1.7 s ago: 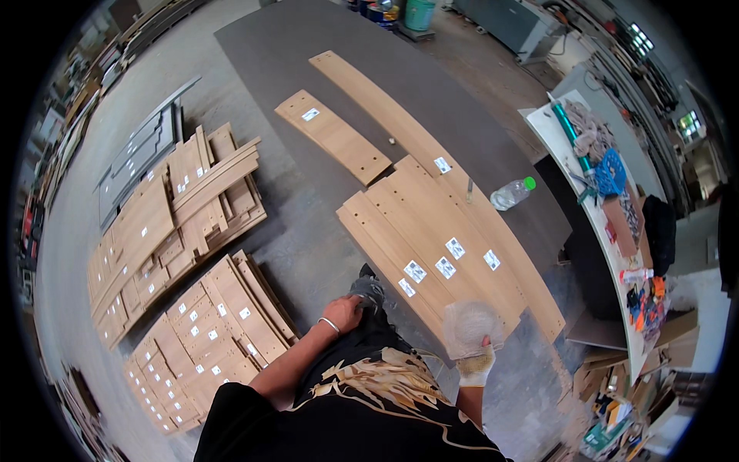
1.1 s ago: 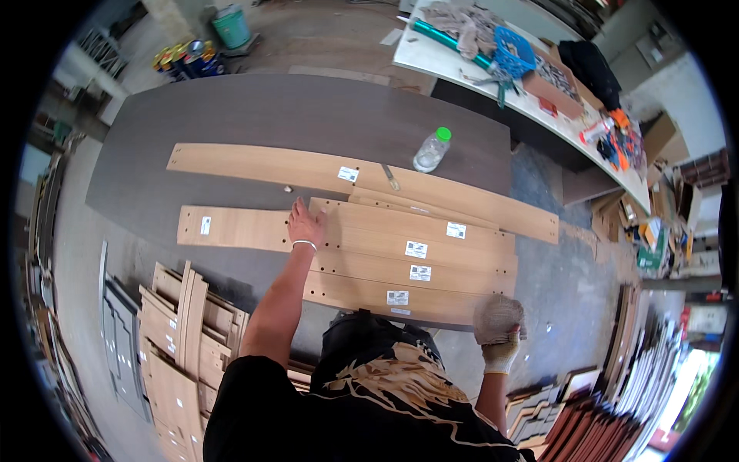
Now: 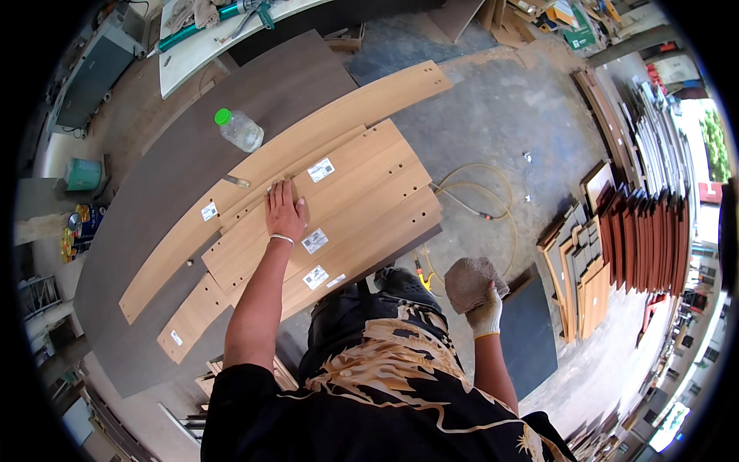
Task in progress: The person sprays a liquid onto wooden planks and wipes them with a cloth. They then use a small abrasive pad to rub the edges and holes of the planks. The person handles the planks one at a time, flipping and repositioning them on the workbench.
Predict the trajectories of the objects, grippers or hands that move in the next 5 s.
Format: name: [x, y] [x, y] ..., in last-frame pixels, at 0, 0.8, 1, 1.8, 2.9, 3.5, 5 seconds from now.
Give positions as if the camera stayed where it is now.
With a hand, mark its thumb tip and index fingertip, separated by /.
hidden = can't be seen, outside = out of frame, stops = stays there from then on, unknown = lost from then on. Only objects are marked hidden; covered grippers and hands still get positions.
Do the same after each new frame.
grey folded cloth: [472, 284] [482, 214] [471, 231] [403, 203] [390, 197] [353, 187] [455, 207]
clear plastic bottle with green cap: [240, 131] [240, 131] [240, 131] [240, 131] [261, 112] [282, 137] [263, 108]
left hand: [301, 200]/[287, 178] [370, 256]/[369, 230] [376, 252]/[379, 225] [379, 246]/[377, 221] [273, 124]/[260, 114] [295, 140]/[300, 137] [311, 215]/[292, 191]
right hand: [493, 280]/[479, 270] [504, 206]/[486, 201] [496, 220]/[475, 215] [424, 187]/[413, 183] [425, 200]/[407, 182] [400, 180]/[366, 157] [439, 228]/[441, 206]

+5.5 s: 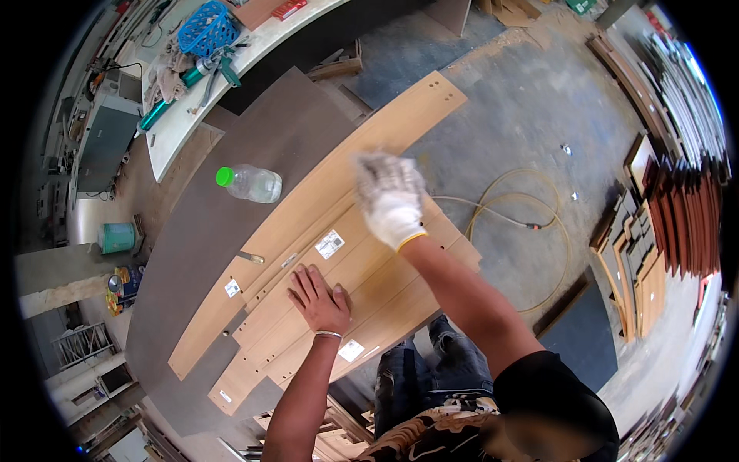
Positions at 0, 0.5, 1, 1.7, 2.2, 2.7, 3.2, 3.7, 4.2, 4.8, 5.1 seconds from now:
grey folded cloth: [387, 181] [399, 240] [386, 287] [399, 297] [450, 257] [430, 268] [410, 209] [359, 200] [269, 295] [281, 373] [245, 337]
left hand: [331, 289]/[304, 268] [316, 293]/[289, 274] [344, 309]/[317, 290] [341, 309]/[315, 289] [346, 309]/[318, 288] [352, 310]/[321, 290] [306, 337]/[279, 327] [341, 300]/[311, 282] [349, 291]/[335, 280] [348, 278]/[319, 263] [351, 271]/[320, 260]
right hand: [361, 215]/[364, 189] [385, 265]/[384, 235] [381, 308]/[375, 284] [399, 307]/[396, 281] [426, 288]/[428, 258] [421, 290]/[418, 261] [377, 234]/[375, 204] [348, 230]/[330, 210] [283, 308]/[268, 300] [260, 349]/[240, 345] [276, 360]/[259, 359]

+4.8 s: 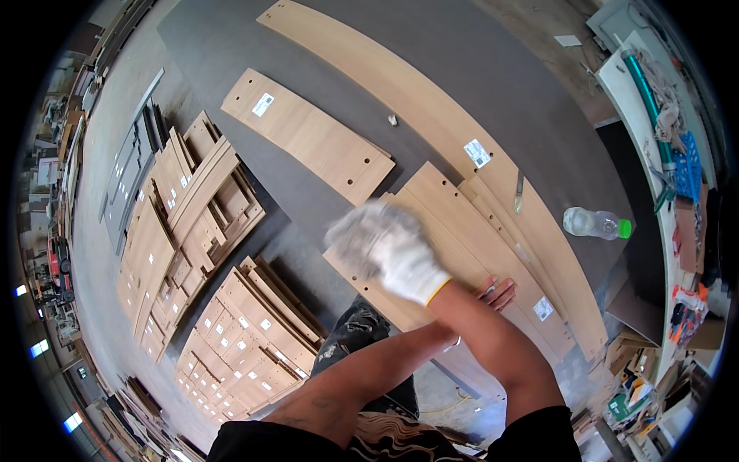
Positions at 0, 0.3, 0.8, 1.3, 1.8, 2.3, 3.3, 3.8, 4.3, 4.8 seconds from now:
grey folded cloth: [369, 236] [418, 179] [389, 214] [366, 247] [435, 226] [354, 260] [504, 286] [438, 261] [442, 279] [446, 315]
left hand: [499, 317]/[513, 288] [497, 311]/[516, 289] [496, 303]/[515, 284] [505, 318]/[523, 291] [468, 336]/[480, 307] [459, 328]/[476, 300] [395, 218]/[410, 189] [397, 217]/[414, 188] [396, 211]/[411, 182] [396, 212]/[411, 182]
right hand: [403, 202]/[404, 168] [388, 226]/[381, 195] [393, 237]/[386, 202] [370, 259]/[366, 232] [423, 265]/[417, 231] [362, 292]/[349, 267] [474, 289]/[492, 273] [437, 284]/[452, 259] [430, 298]/[441, 278] [429, 332]/[444, 313]

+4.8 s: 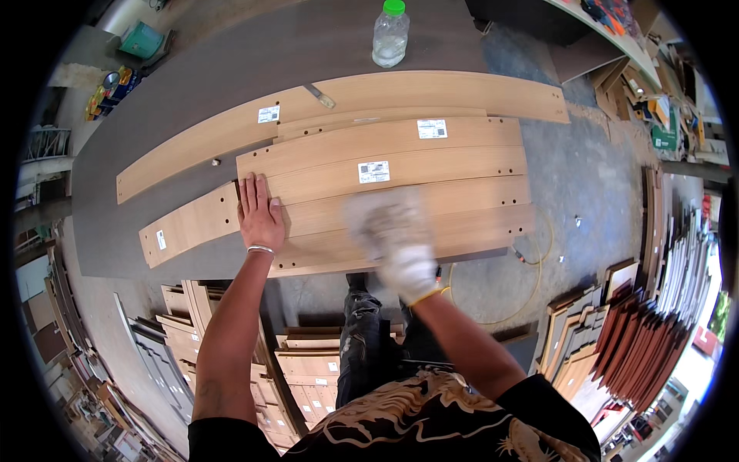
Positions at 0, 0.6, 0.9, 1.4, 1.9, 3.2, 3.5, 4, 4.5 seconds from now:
grey folded cloth: [386, 219] [500, 219] [306, 256] [297, 257] [535, 224] [351, 224] [324, 165] [321, 194] [321, 194]
left hand: [275, 198]/[260, 173] [280, 191]/[264, 167] [280, 190]/[267, 165] [269, 188]/[256, 164] [266, 193]/[255, 167] [277, 200]/[262, 172] [281, 204]/[263, 177] [316, 184]/[307, 152] [309, 211]/[295, 185]
right hand: [388, 245]/[383, 219] [449, 241]/[460, 219] [311, 288]/[304, 264] [311, 281]/[308, 257] [528, 239]/[540, 221] [346, 258]/[346, 215] [321, 207]/[317, 170] [428, 139]/[423, 138] [319, 126]/[313, 125]

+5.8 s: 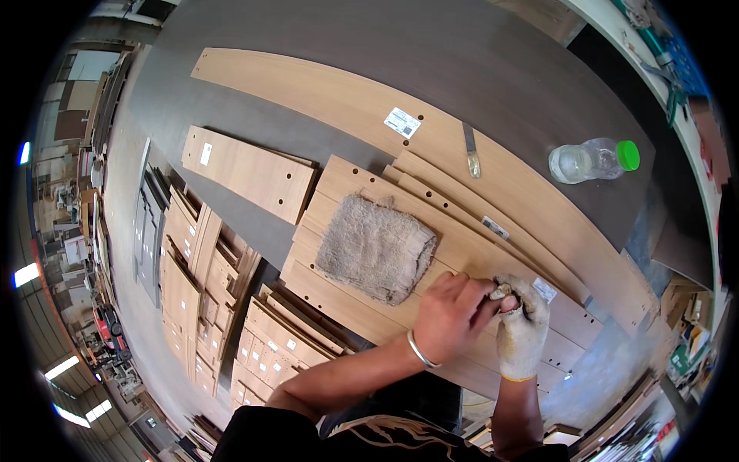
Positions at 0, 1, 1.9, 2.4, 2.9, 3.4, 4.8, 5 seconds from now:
small abrasive pad: [499, 296] [529, 267] [544, 263] [529, 265] [531, 267] [530, 261] [546, 327] [496, 368]
left hand: [491, 296]/[487, 286] [492, 268]/[499, 240] [496, 267]/[500, 239] [494, 268]/[500, 238] [495, 271]/[501, 240] [492, 269]/[500, 239] [503, 270]/[516, 258] [500, 265]/[510, 255]
right hand: [506, 298]/[501, 281] [530, 270]/[531, 256] [548, 263]/[547, 252] [539, 273]/[532, 263] [536, 270]/[531, 268] [535, 268]/[529, 263] [546, 332]/[544, 322] [499, 376]/[498, 364]

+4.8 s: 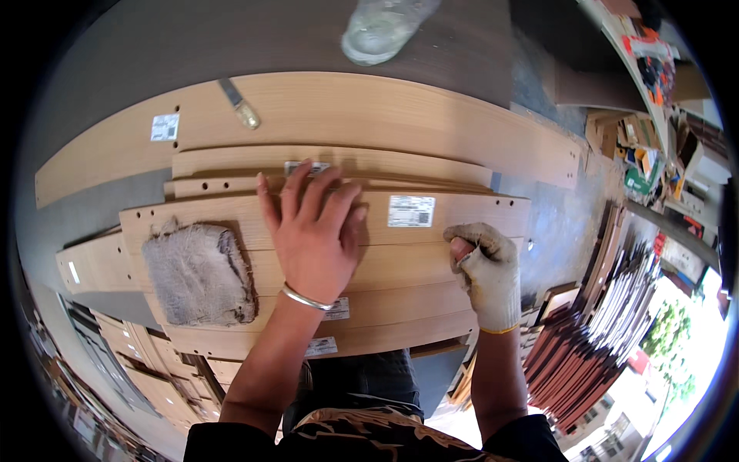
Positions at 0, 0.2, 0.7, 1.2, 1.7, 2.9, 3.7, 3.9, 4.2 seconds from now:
small abrasive pad: [451, 243] [425, 312] [439, 338] [467, 333] [490, 293] [492, 288] [500, 292] stops
left hand: [350, 210]/[354, 188] [343, 207]/[346, 188] [314, 192]/[330, 167] [490, 234]/[509, 214] [500, 281]/[499, 269] [505, 270]/[501, 261] [505, 276]/[503, 270] stops
right hand: [455, 248]/[446, 239] [434, 317]/[423, 307] [445, 345]/[439, 335] [469, 339]/[466, 332] [497, 299]/[491, 288] [498, 303]/[498, 300] [506, 301]/[500, 296] stops

